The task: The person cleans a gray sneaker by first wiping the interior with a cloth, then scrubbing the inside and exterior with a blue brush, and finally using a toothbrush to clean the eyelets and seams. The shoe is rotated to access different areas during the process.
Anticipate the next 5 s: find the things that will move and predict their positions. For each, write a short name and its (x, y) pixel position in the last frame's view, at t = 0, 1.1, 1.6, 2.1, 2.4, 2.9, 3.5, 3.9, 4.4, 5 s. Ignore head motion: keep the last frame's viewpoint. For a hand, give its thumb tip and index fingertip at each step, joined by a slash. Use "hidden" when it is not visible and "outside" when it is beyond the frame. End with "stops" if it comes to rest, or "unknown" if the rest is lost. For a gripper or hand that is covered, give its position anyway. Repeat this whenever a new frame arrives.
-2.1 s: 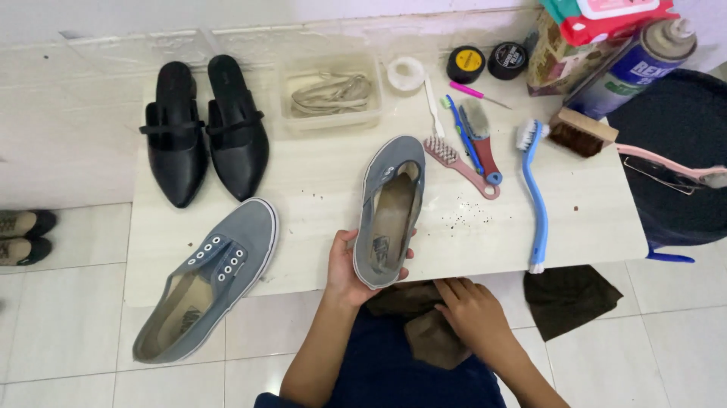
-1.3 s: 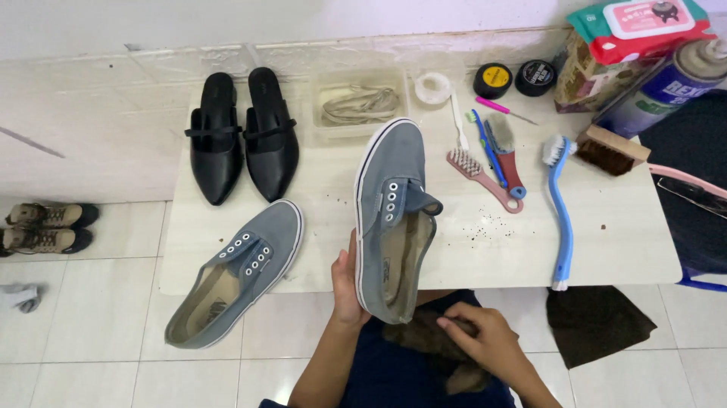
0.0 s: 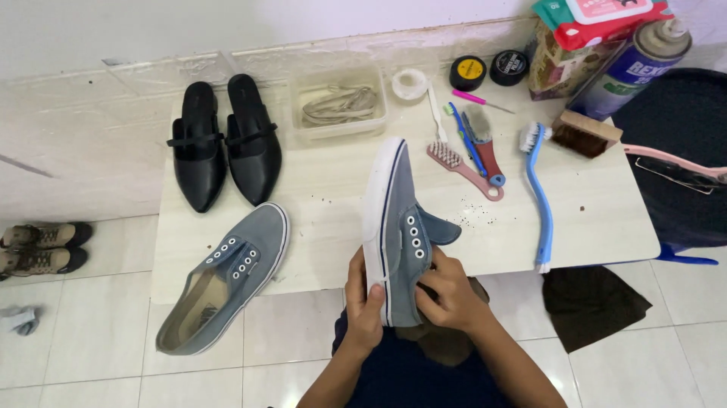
gray canvas sneaker: (398, 235) (383, 239) (357, 230) (391, 239) (410, 240) (355, 219) (367, 214) (344, 222) (362, 194) (396, 113)
brown cleaning cloth: (445, 338) (444, 343) (440, 316) (428, 361) (436, 346) (450, 356) (447, 312) stops
long blue brush: (540, 196) (540, 196) (540, 196) (540, 196) (540, 196) (540, 196) (535, 193) (582, 195) (413, 198) (463, 80)
left hand: (377, 285)/(371, 243) (354, 277)/(360, 246) (320, 259)/(355, 242) (358, 282)/(361, 245) (366, 277)/(371, 239) (332, 271)/(343, 231) (353, 256)/(348, 219) (330, 261)/(296, 188) (349, 167)/(336, 115) (411, 112)/(398, 81)
right hand: (414, 286)/(410, 287) (403, 303)/(405, 314) (472, 303)/(476, 275) (398, 320)/(398, 322) (419, 305)/(399, 296) (393, 329)/(380, 305) (525, 199)/(545, 194) (558, 202)/(561, 205) (409, 222)/(408, 205) (428, 114)/(430, 96)

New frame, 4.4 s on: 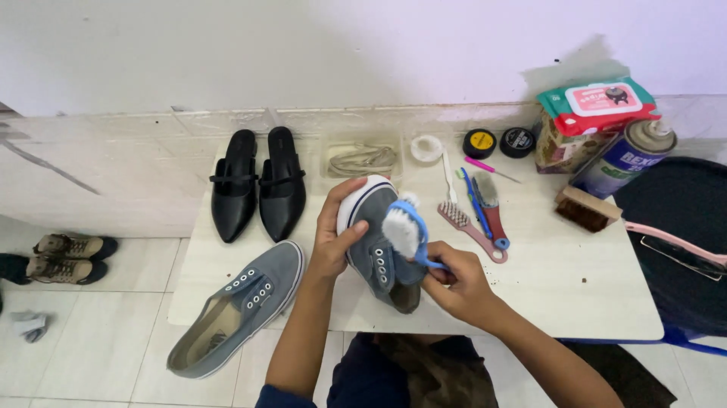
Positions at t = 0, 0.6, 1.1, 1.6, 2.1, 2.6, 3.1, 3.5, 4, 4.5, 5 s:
gray canvas sneaker: (375, 244) (411, 178) (394, 152) (385, 131) (390, 127) (409, 138) (409, 139) (419, 145) (432, 132) (429, 138) (436, 140)
long blue brush: (420, 252) (472, 150) (515, 110) (455, 118) (530, 123) (464, 220) (454, 238) (455, 252) (443, 243) (448, 245) (463, 234)
left hand: (366, 219)/(360, 175) (424, 178)/(415, 153) (396, 159)/(391, 150) (409, 155)/(398, 91) (413, 145)/(396, 95) (433, 159)/(422, 115) (429, 162)/(418, 116) (422, 157)/(424, 135) (408, 107)/(422, 133) (403, 112)/(416, 136) (408, 114)/(421, 140)
right hand: (415, 273)/(415, 257) (439, 180)/(442, 165) (496, 111)/(478, 115) (430, 121)/(441, 131) (491, 148)/(515, 145) (425, 231)/(440, 221) (416, 226)/(420, 223) (427, 231)/(421, 216) (427, 227)/(424, 221) (426, 221)/(425, 222) (424, 217)/(424, 228)

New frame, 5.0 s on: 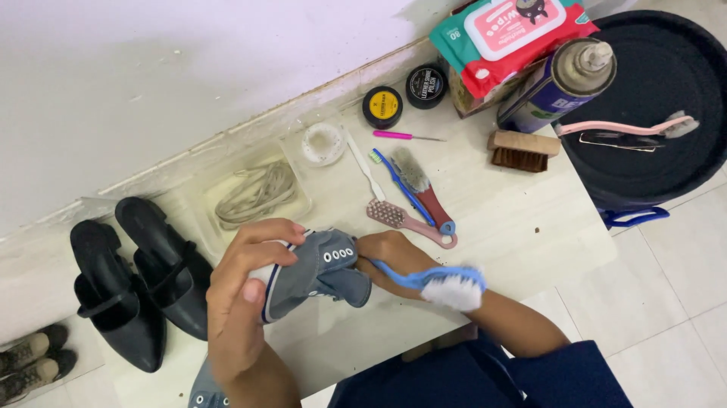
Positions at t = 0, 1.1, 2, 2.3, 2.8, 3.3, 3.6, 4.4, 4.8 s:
gray canvas sneaker: (315, 270) (331, 263) (340, 345) (349, 346) (360, 353) (368, 351) (373, 350) (379, 343) (302, 342)
long blue brush: (403, 280) (401, 259) (335, 137) (382, 166) (423, 345) (409, 348) (411, 348) (426, 339) (414, 195)
left hand: (251, 278)/(295, 265) (294, 280)/(321, 254) outside/(302, 403) outside outside/(336, 380) outside/(351, 381) outside/(359, 383) outside/(372, 368) (306, 382)/(250, 329)
right hand: (354, 259)/(359, 270) (366, 255)/(371, 252) (332, 137)/(327, 135) (334, 136)/(332, 139) (372, 304)/(363, 295) (373, 305)/(357, 291) (376, 301)/(365, 288) (390, 294)/(376, 285) (358, 161)/(353, 156)

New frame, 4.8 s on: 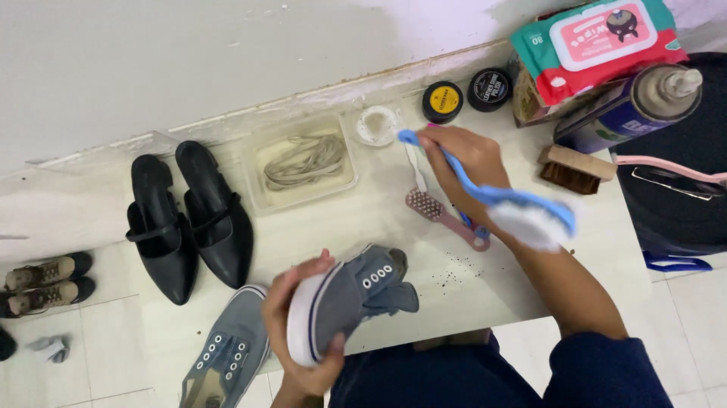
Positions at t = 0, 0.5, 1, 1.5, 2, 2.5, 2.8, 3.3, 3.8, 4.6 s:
gray canvas sneaker: (346, 298) (342, 254) (365, 233) (376, 214) (404, 192) (392, 186) (385, 189) (376, 190) (373, 200) (360, 290)
long blue brush: (470, 187) (457, 132) (439, 315) (452, 292) (420, 269) (430, 247) (423, 259) (406, 267) (404, 258) (441, 315)
left hand: (343, 335)/(302, 274) (296, 293)/(320, 199) (330, 230)/(352, 172) (339, 187)/(356, 147) (381, 128)/(390, 114) (360, 125)/(377, 111) (349, 126)/(372, 112) (340, 132)/(366, 116) (332, 155)/(360, 130) (297, 341)/(322, 262)
right hand: (424, 143)/(417, 139) (406, 124)/(408, 126) (404, 261)/(410, 271) (402, 247)/(408, 253) (404, 248)/(418, 251) (414, 229)/(421, 241) (404, 232)/(409, 239) (397, 244)/(409, 251) (402, 252)/(411, 256) (407, 276)/(414, 281)

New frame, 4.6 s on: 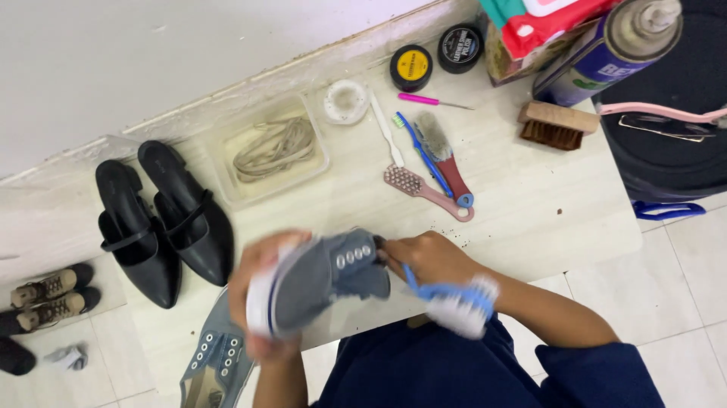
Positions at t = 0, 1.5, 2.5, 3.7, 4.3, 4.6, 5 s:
gray canvas sneaker: (318, 278) (288, 307) (303, 247) (313, 230) (288, 268) (297, 252) (306, 257)
long blue brush: (423, 290) (414, 232) (369, 229) (388, 200) (457, 187) (434, 187) (360, 198)
white toothbrush: (385, 128) (385, 128) (385, 128) (385, 128) (385, 128) (385, 128) (384, 108)
left hand: (252, 339)/(277, 253) (220, 390)/(218, 318) (238, 268)/(279, 191) (256, 235)/(291, 166) (215, 293)/(273, 221) (236, 264)/(299, 191) (257, 258)/(316, 187)
right hand: (385, 254)/(394, 259) (372, 255)/(369, 251) (375, 249)/(384, 245) (401, 235)/(398, 237) (499, 203)/(519, 220) (473, 195)/(494, 177) (371, 119)/(384, 102)

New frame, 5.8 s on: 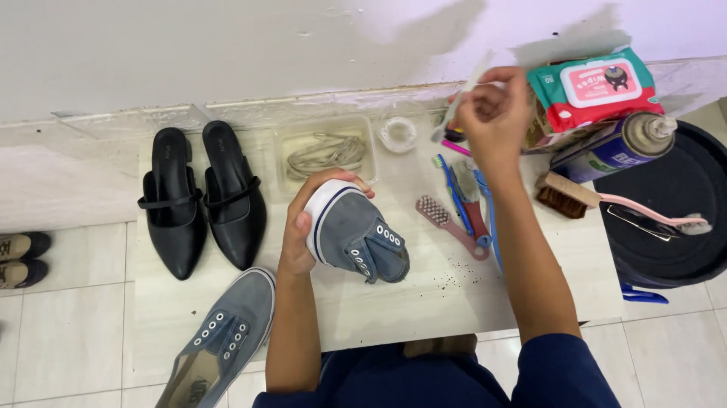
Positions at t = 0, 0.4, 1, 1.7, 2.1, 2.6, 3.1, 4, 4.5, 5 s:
gray canvas sneaker: (356, 232) (347, 229) (372, 212) (373, 200) (377, 202) (385, 197) (394, 193) (406, 194) (364, 248) (374, 315)
white toothbrush: (462, 96) (407, 130) (456, 315) (419, 317) (420, 326) (421, 308) (438, 284) (446, 282) (433, 289) (430, 300)
left hand: (305, 216)/(350, 180) (292, 216)/(343, 175) (351, 189)/(396, 164) (364, 173)/(399, 155) (374, 177)/(407, 158) (386, 170)/(411, 149) (392, 160)/(408, 140) (390, 180)/(397, 148) (314, 281)/(323, 230) (322, 376)/(325, 348)
right hand: (463, 98)/(481, 88) (405, 133)/(404, 136) (462, 332)/(449, 316) (412, 314)/(412, 312) (420, 314)/(414, 326) (412, 318)/(413, 322) (434, 279)/(429, 282) (428, 256)/(430, 265) (419, 274)/(426, 282) (422, 286)/(425, 292)

